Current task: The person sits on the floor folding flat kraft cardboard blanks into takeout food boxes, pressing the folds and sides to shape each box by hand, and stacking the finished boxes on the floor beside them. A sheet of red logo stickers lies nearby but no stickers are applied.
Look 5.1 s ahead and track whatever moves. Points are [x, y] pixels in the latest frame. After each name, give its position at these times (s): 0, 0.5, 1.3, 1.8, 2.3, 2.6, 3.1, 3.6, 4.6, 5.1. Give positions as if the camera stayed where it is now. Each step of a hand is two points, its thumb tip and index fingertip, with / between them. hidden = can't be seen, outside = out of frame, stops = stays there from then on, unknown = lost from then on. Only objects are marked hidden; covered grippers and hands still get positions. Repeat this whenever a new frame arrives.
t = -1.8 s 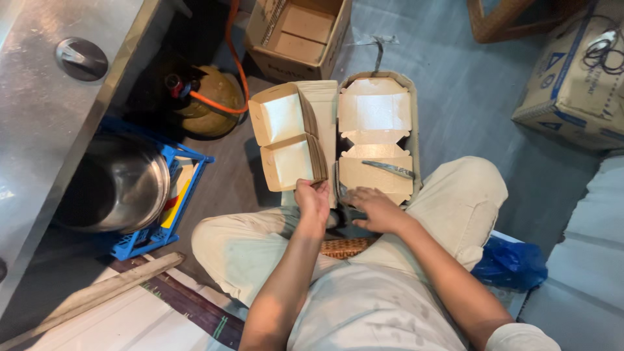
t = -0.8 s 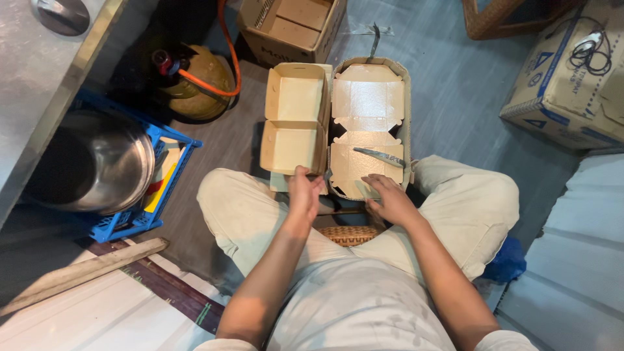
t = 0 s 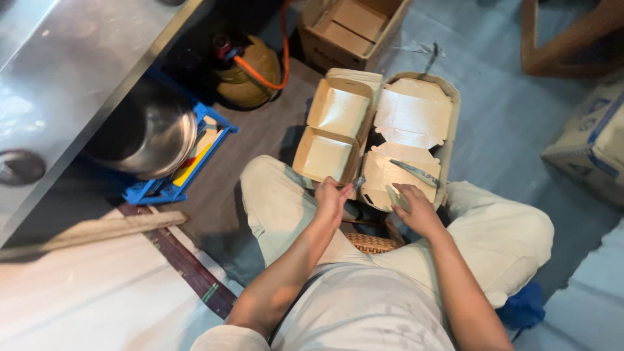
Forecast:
stack of folded kraft boxes: [334, 132] [345, 131] [330, 137] [326, 141] [326, 143] [327, 144] [371, 168] [412, 190] [353, 180] [334, 180]
flat kraft box blank: [408, 144] [408, 144] [408, 144] [408, 144] [408, 144] [408, 144] [408, 144] [408, 144] [413, 128] [409, 138]
left hand: [335, 173]/[336, 171] [353, 171]/[359, 173] [315, 181]/[315, 178] [302, 170]/[305, 164] [298, 161]/[307, 159] [298, 175]/[299, 167] [330, 202]/[326, 179] [354, 192]/[352, 162] [325, 173]/[329, 172] [316, 183]/[321, 179]
right hand: [388, 203]/[390, 179] [380, 174]/[396, 146] [381, 127]/[407, 106] [355, 106]/[355, 92] [367, 121]/[367, 105] [378, 124]/[378, 108] [435, 165]/[430, 156] [482, 205]/[460, 202] [409, 146]/[446, 126] [409, 153]/[436, 127]

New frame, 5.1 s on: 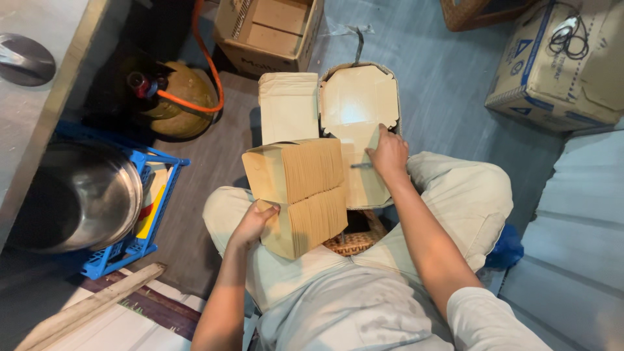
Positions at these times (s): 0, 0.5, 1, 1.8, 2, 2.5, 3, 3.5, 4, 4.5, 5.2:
stack of folded kraft boxes: [297, 197] [300, 202] [368, 198] [387, 190] stops
flat kraft box blank: [359, 135] [373, 148] [569, 133] [543, 181] [358, 200] [278, 195] [302, 183] [311, 187] [310, 187] [309, 192] [310, 234]
left hand: [280, 204]/[285, 197] [280, 205]/[285, 195] [326, 170]/[334, 154] [334, 190]/[339, 157] [304, 213]/[297, 191] [273, 207]/[269, 193] [290, 194]/[274, 180] [298, 203]/[276, 188] [304, 216]/[280, 201] [302, 208]/[286, 195] [287, 235]/[284, 226]
right hand: [363, 149]/[382, 117] [381, 131]/[405, 106] [547, 158]/[609, 152] [485, 182]/[540, 164] [367, 193]/[395, 156] [328, 231]/[326, 204] [345, 221]/[344, 200] [354, 220]/[353, 204] [374, 206]/[374, 195] [371, 203]/[371, 190] [375, 193]/[380, 165]

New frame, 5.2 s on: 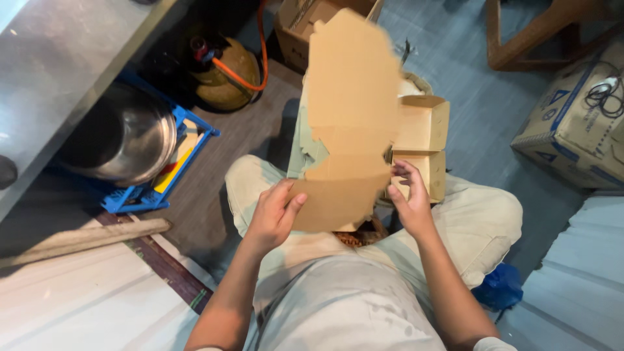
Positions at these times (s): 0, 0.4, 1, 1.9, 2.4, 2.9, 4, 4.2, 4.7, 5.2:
flat kraft box blank: [349, 132] [416, 125] [426, 136] [385, 188] [377, 195] [368, 190] [423, 172] [425, 175] [416, 194] [450, 247]
left hand: [303, 194]/[303, 187] [321, 177]/[315, 164] [331, 168]/[321, 147] [336, 160]/[328, 153] [335, 168]/[328, 163] [332, 177]/[327, 164] [316, 153]/[315, 134] [322, 157]/[320, 139] [344, 182]/[344, 169] [376, 211]/[380, 205]
right hand: [388, 187]/[399, 164] [428, 186]/[416, 168] [412, 195]/[405, 183] [423, 189]/[424, 175] [423, 191]/[419, 181] [426, 201]/[435, 158] [525, 190]/[533, 170] [523, 194]/[527, 182] [541, 200]/[559, 174] [456, 210]/[470, 206]

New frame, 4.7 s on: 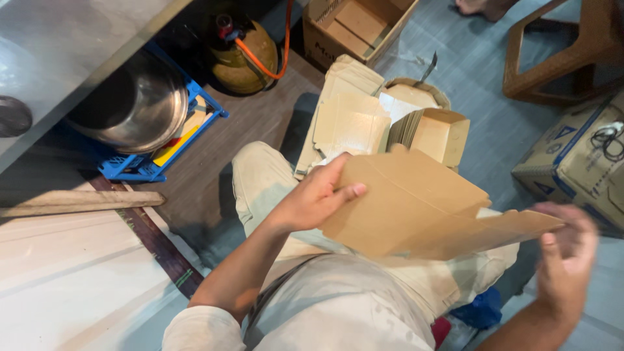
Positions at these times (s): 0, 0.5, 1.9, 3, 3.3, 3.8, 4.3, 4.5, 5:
flat kraft box blank: [429, 210] [454, 267] [417, 272] [428, 279] [423, 277] [399, 261] [408, 282] stops
left hand: [364, 187]/[364, 174] [388, 220]/[391, 214] [375, 229]/[376, 230] [380, 222]/[386, 225] [374, 211]/[377, 221] [367, 149]/[356, 165] [422, 200]/[430, 216] [417, 185]/[443, 210] [421, 199]/[448, 225]
right hand: [547, 234]/[567, 212] [464, 231]/[476, 229] [435, 234]/[436, 237] [434, 235]/[441, 240] [435, 237]/[443, 242] [410, 213]/[413, 215] [467, 226]/[465, 221] [431, 229]/[446, 227] [434, 242]/[440, 243]

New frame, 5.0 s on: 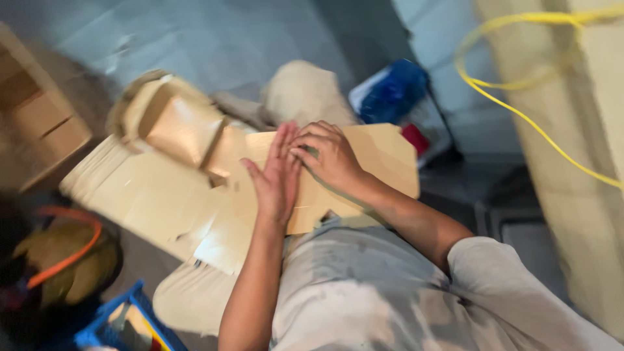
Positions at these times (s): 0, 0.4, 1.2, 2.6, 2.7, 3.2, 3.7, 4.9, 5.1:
flat kraft box blank: [327, 185] [319, 178] [319, 178] [288, 187] [272, 196] [259, 205] [237, 201] [257, 199] [257, 201]
left hand: [240, 157]/[287, 124] [264, 155]/[301, 134] [298, 155]/[305, 141] [218, 243]/[209, 237] [204, 261]/[197, 252] [197, 267]/[195, 259] [159, 287]/[155, 279] [190, 280]/[189, 271] [197, 274]/[193, 269]
right hand: [296, 154]/[299, 147] [466, 210]/[468, 210] [456, 214]/[457, 207] [329, 180]/[319, 172] [289, 128]/[291, 132] [291, 134]/[288, 117] [312, 129]/[303, 125] [314, 133]/[301, 127] [316, 123]/[311, 133]

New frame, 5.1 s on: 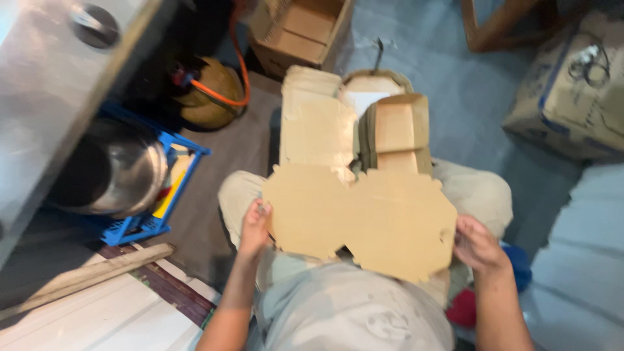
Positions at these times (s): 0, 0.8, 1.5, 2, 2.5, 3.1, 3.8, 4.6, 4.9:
flat kraft box blank: [353, 216] [352, 218] [348, 216] [343, 210] [342, 208] [343, 207] [342, 206] [342, 210] [344, 213]
left hand: [269, 205]/[270, 200] [281, 196]/[285, 193] [371, 230]/[373, 210] [406, 243]/[401, 236] [403, 250]/[398, 244] [407, 250]/[400, 244] [407, 253]/[398, 248] [374, 238]/[377, 239] [391, 244]/[391, 245]
right hand: [459, 228]/[444, 228] [428, 243]/[417, 239] [428, 244]/[421, 233] [411, 245]/[405, 243] [405, 248]/[407, 248] [406, 246]/[408, 248] [406, 248]/[409, 250] [412, 246]/[417, 246] [412, 257]/[433, 245]

